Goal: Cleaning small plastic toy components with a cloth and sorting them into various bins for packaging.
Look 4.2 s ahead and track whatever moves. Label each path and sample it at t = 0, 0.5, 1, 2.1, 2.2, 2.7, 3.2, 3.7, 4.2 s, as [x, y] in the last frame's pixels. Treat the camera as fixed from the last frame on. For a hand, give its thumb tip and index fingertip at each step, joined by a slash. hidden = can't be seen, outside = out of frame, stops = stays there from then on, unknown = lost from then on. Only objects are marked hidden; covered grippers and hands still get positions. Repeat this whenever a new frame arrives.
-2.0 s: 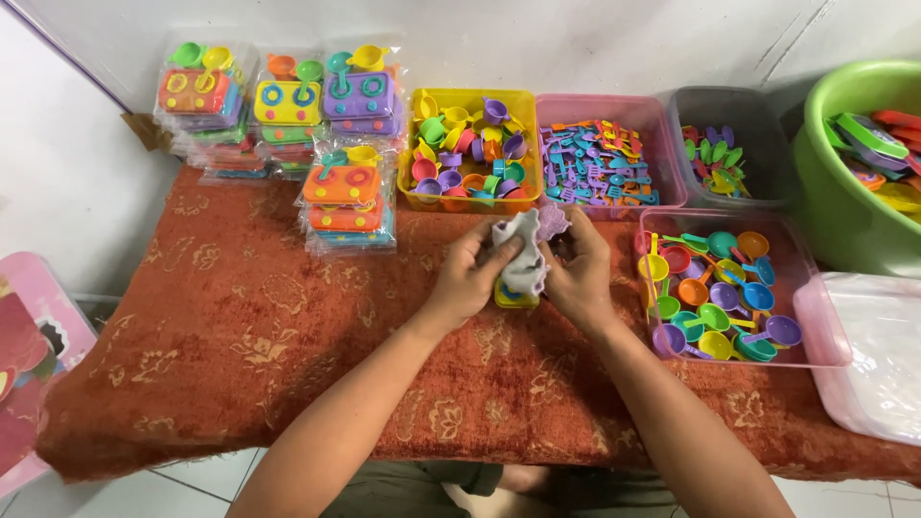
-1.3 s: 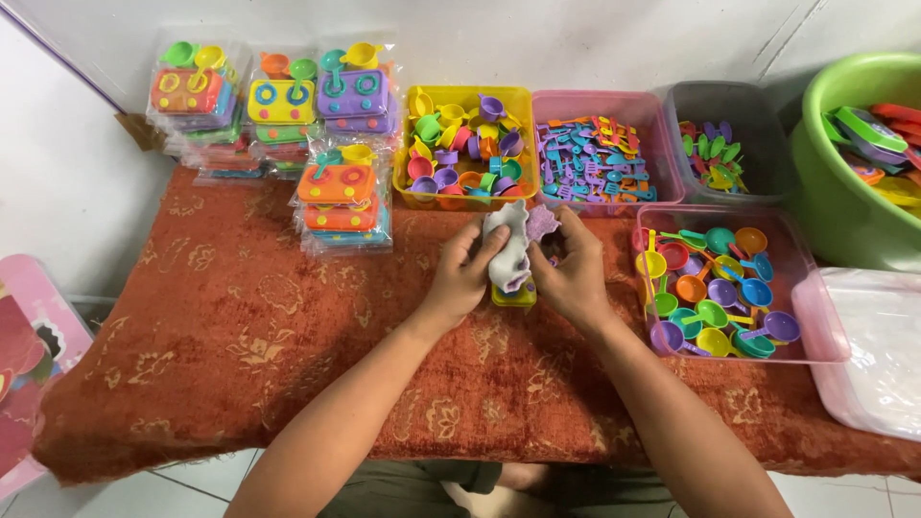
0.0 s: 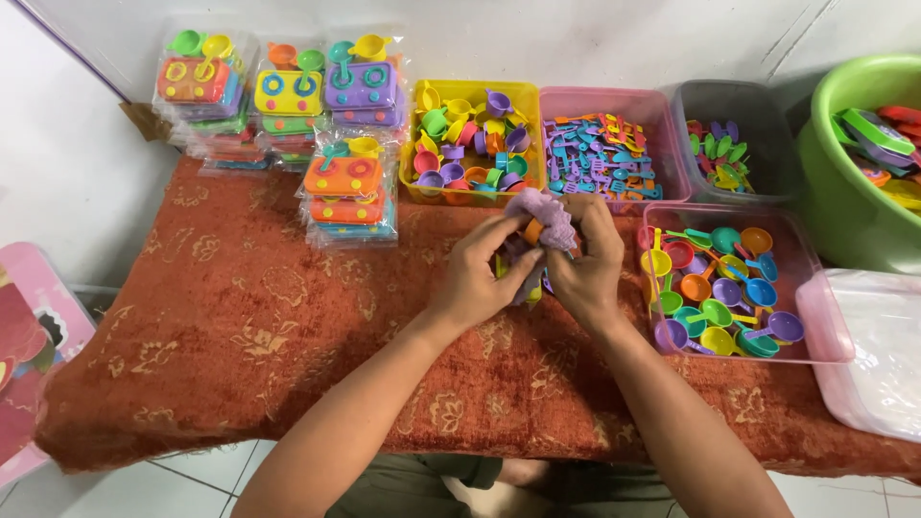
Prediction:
purple and white cloth: [544, 230] [538, 227] [540, 226] [533, 216] [536, 216] [525, 220] [508, 219] [512, 221] [513, 232]
orange toy cup: [532, 230] [528, 228] [530, 225] [521, 211] [523, 214] [506, 227] [489, 230] [493, 215] hidden
left hand: [539, 249]/[537, 213] [533, 243]/[533, 220] [531, 238]/[531, 218] [524, 225]/[521, 192] [525, 224]/[528, 194] [499, 211]/[510, 227] [488, 208]/[505, 226] [500, 218]/[494, 208] [511, 233]/[512, 228]
right hand: [547, 221]/[550, 216] [543, 215]/[548, 216] [542, 215]/[547, 223] [524, 233]/[526, 221] [526, 239]/[524, 227] [538, 236]/[514, 240] [550, 245]/[509, 235] [520, 239]/[514, 194] [532, 233]/[520, 206]

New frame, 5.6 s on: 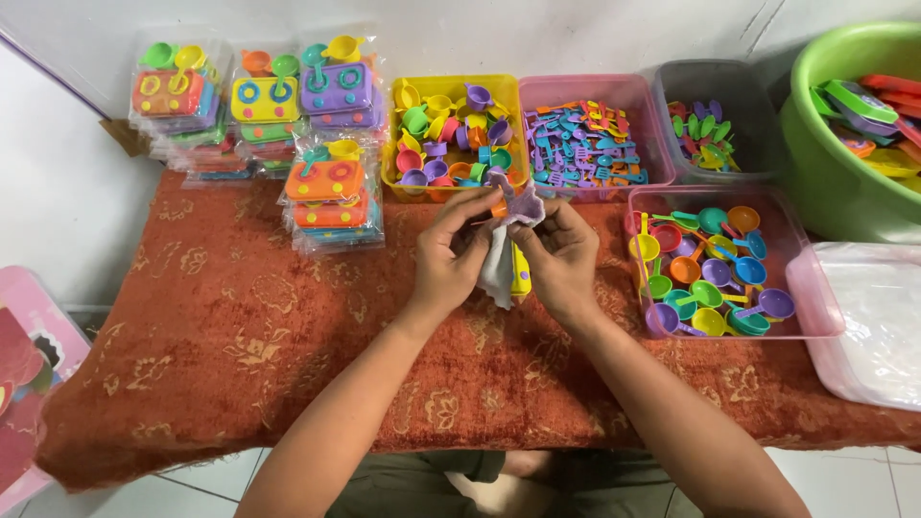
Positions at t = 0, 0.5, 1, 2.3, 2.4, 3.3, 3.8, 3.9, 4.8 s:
purple and white cloth: [508, 237] [516, 243] [518, 243] [517, 253] [517, 253] [493, 261] [495, 256] [494, 259] [500, 251]
orange toy cup: [498, 210] [503, 204] [497, 208] hidden hidden [473, 222] [489, 210] [488, 210] [495, 219]
left hand: [500, 220]/[502, 189] [502, 233]/[507, 193] [501, 234]/[496, 186] [491, 237]/[503, 192] [490, 239]/[499, 191] [470, 199]/[486, 221] [495, 216]/[496, 197] [493, 225]/[495, 192] [477, 241]/[507, 194]
right hand: [505, 221]/[516, 212] [510, 217]/[525, 206] [517, 214]/[527, 207] [508, 223]/[532, 219] [509, 221]/[533, 217] [498, 235]/[503, 229] [507, 230]/[511, 217] [506, 230]/[508, 218] [496, 231]/[513, 202]

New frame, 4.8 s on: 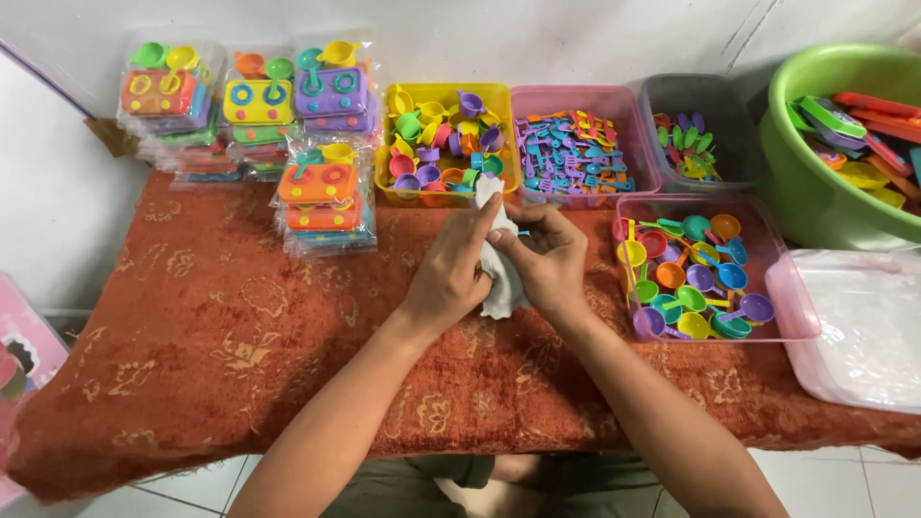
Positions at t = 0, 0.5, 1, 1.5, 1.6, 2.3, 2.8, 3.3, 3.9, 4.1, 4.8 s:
purple and white cloth: [497, 252] [519, 240] [585, 190] [524, 212] [517, 207] [511, 207] [521, 239] [513, 223] [503, 215] [512, 223] [480, 185]
orange toy cup: [491, 221] [495, 226] [471, 252] hidden hidden hidden hidden hidden [469, 267] stops
yellow toy pan: [632, 252] [632, 252] [632, 252] [632, 252] [632, 252] [632, 252] [632, 252] [637, 244] [662, 211] [564, 222] [488, 179]
left hand: [475, 242]/[505, 195] [500, 233]/[501, 197] [479, 257]/[466, 244] [532, 229]/[519, 227] [531, 213]/[511, 226] [510, 220]/[502, 211] [493, 237]/[509, 226] [506, 212]/[496, 207] [502, 196]/[492, 192] [495, 194]/[502, 201] [456, 171]/[449, 161]
right hand: [492, 233]/[508, 205] [532, 205]/[534, 200] [605, 180]/[605, 180] [549, 199]/[540, 197] [556, 191]/[531, 180] [548, 191]/[532, 193] [528, 203]/[536, 192] [650, 234]/[663, 236] [677, 206]/[664, 195] [567, 213]/[567, 198] [538, 228]/[524, 216]

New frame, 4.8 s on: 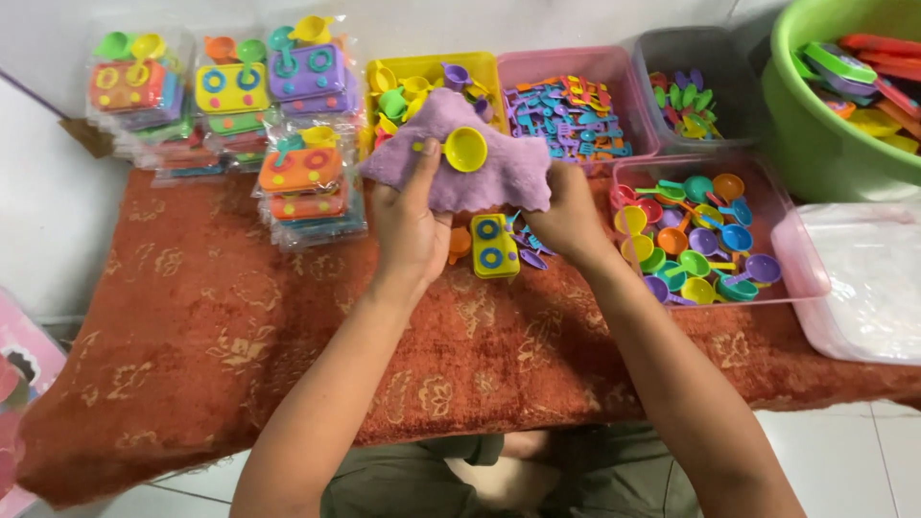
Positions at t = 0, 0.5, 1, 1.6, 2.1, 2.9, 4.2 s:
purple and white cloth: [460, 158] [496, 198] [478, 191] [456, 192] [440, 164] [459, 171] [486, 211]
yellow toy pan: [465, 150] [591, 183] [702, 265] stops
red toy pan: [649, 210] hidden hidden [498, 182] [433, 169] [480, 169] hidden
left hand: [433, 144]/[425, 135] [483, 188]/[480, 177] [430, 170]/[449, 159] [449, 177]/[460, 185] [398, 167]/[397, 146] [397, 144]/[437, 173] [475, 211]/[478, 203]
right hand: [525, 201]/[509, 189] [585, 177]/[583, 166] [644, 230]/[643, 225] [502, 202]/[497, 200] [496, 218]/[482, 209] [514, 173]/[505, 161] [502, 201]/[497, 196]

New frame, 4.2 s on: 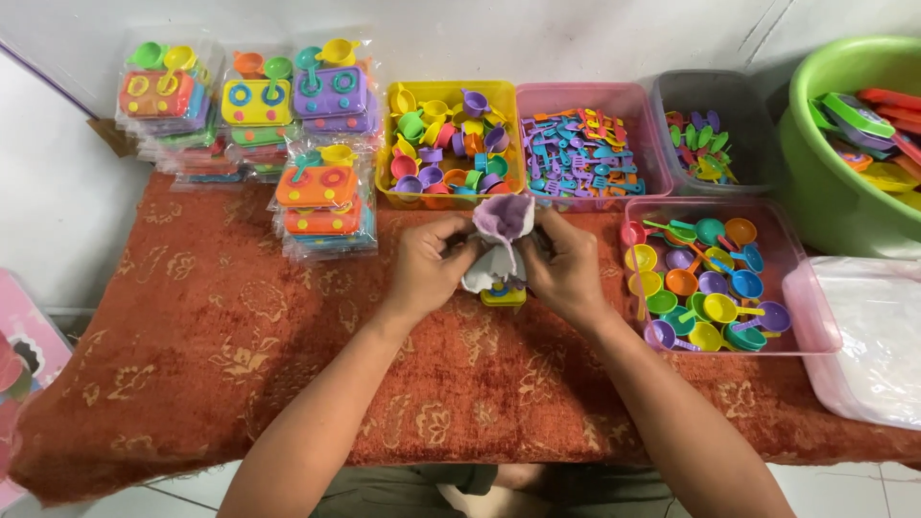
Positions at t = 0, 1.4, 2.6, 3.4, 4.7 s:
left hand: [488, 241]/[492, 234] [492, 241]/[494, 230] [485, 236]/[486, 229] [490, 240]/[496, 237] [476, 227]/[482, 217]
right hand: [516, 232]/[512, 227] [515, 232]/[509, 214] [521, 237]/[513, 206] [529, 237]/[524, 227] [524, 228]/[516, 219]

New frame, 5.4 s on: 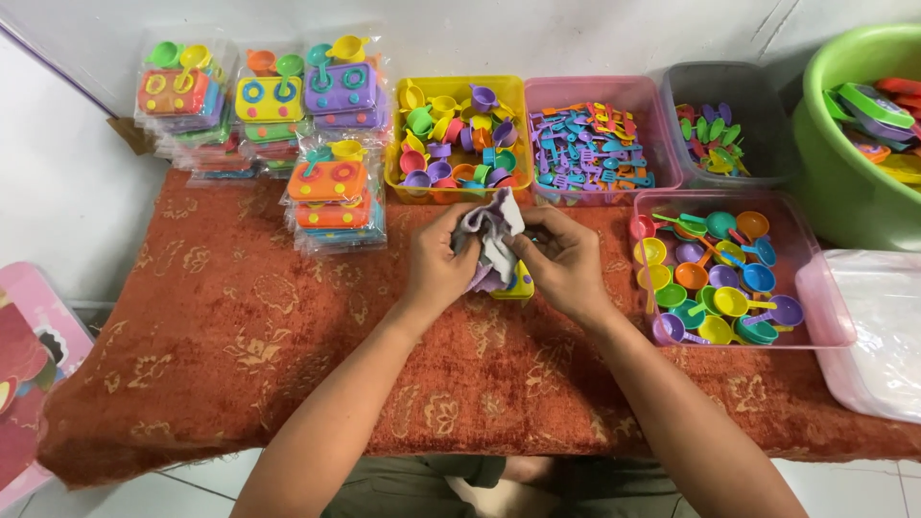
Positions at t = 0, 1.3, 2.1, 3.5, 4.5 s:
purple and white cloth: [491, 239] [492, 237] [485, 237] [500, 255] [498, 239]
left hand: [476, 234]/[492, 215] [477, 239]/[489, 221] [481, 227]/[477, 230] [494, 241]/[495, 224] [476, 230]/[486, 210]
right hand: [511, 238]/[509, 222] [511, 232]/[505, 230] [511, 239]/[501, 216] [519, 242]/[515, 225] [532, 240]/[531, 190]

